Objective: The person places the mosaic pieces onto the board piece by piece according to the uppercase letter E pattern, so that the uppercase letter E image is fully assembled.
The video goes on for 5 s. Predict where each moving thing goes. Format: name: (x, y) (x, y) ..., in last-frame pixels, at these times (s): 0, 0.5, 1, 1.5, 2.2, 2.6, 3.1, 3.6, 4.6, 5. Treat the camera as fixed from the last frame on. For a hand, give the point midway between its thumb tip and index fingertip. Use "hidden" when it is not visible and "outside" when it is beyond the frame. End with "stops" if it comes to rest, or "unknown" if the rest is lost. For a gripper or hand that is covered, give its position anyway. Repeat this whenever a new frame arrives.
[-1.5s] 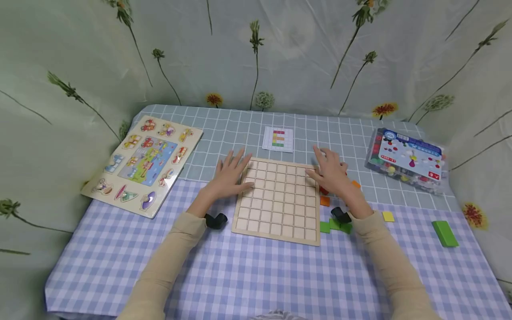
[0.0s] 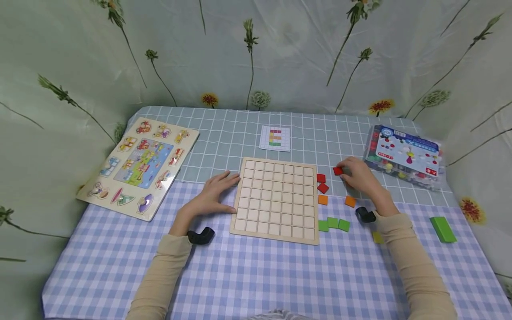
red square tile: (338, 171) (332, 171) (296, 170) (279, 173) (273, 175) stops
right hand: (338, 171) (332, 172) (295, 172) (277, 175) (271, 176) (267, 176) (271, 176) (297, 174) (320, 175) (320, 178)

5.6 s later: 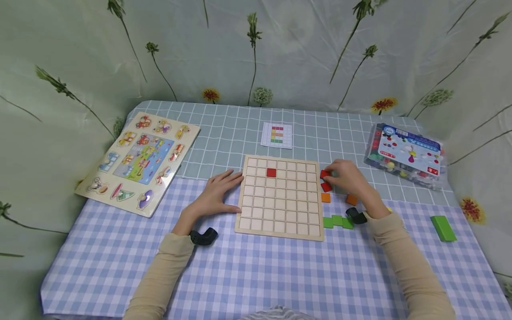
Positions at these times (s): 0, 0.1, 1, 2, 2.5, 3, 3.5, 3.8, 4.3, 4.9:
red square tile: (324, 174) (323, 174) (285, 172) stops
red square tile: (326, 187) (326, 187) (326, 187) (326, 187) (326, 187) (326, 187) (326, 187) (326, 187) (327, 185) (315, 178)
right hand: (323, 176) (321, 175) (282, 174) (278, 175) (285, 174) (310, 179) (322, 183) (324, 184) (326, 185) (312, 181)

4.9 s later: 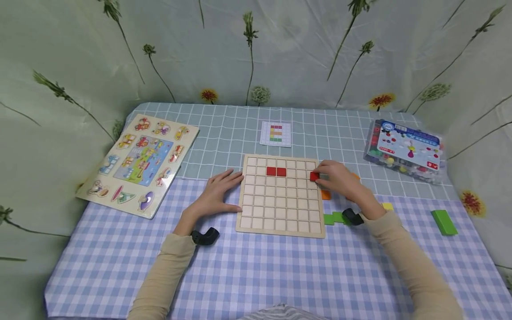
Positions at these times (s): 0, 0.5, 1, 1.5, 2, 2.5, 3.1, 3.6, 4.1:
red square tile: (314, 176) (295, 173) stops
right hand: (312, 178) (293, 174) (289, 173) (291, 173) (315, 176) (342, 178) (370, 191) (384, 203) (386, 208)

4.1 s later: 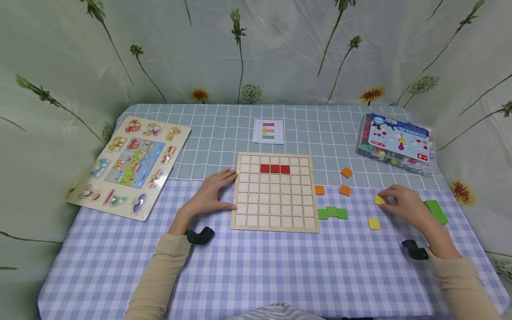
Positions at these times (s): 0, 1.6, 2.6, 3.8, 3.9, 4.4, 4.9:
yellow square tile: (379, 200) (287, 178) (269, 178) (264, 177) stops
right hand: (378, 202) (286, 180) (267, 180) (283, 177) (289, 176) (322, 171) (340, 170)

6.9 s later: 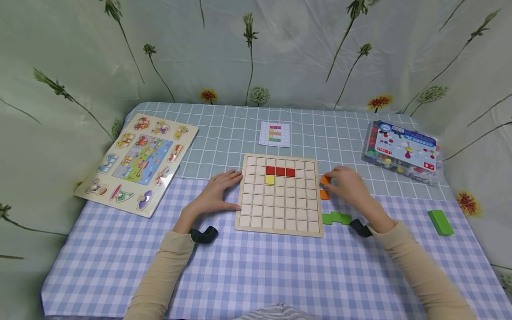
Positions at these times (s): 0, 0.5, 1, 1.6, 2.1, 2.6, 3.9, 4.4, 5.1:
orange square tile: (325, 180) (304, 185) (285, 189) (279, 189) (272, 190) stops
right hand: (323, 182) (302, 186) (283, 190) (276, 191) (271, 191) (266, 191) (323, 194) stops

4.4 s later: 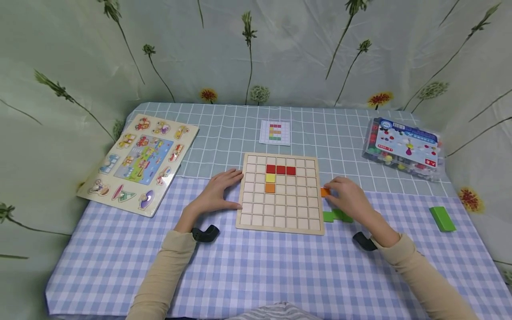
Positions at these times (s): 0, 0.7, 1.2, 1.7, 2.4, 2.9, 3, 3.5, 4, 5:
orange square tile: (325, 192) (326, 190) (308, 185) (287, 189) (283, 188) stops
right hand: (324, 194) (325, 191) (307, 187) (285, 189) (280, 189) (278, 190) (279, 190) (299, 189) (335, 190) (349, 195)

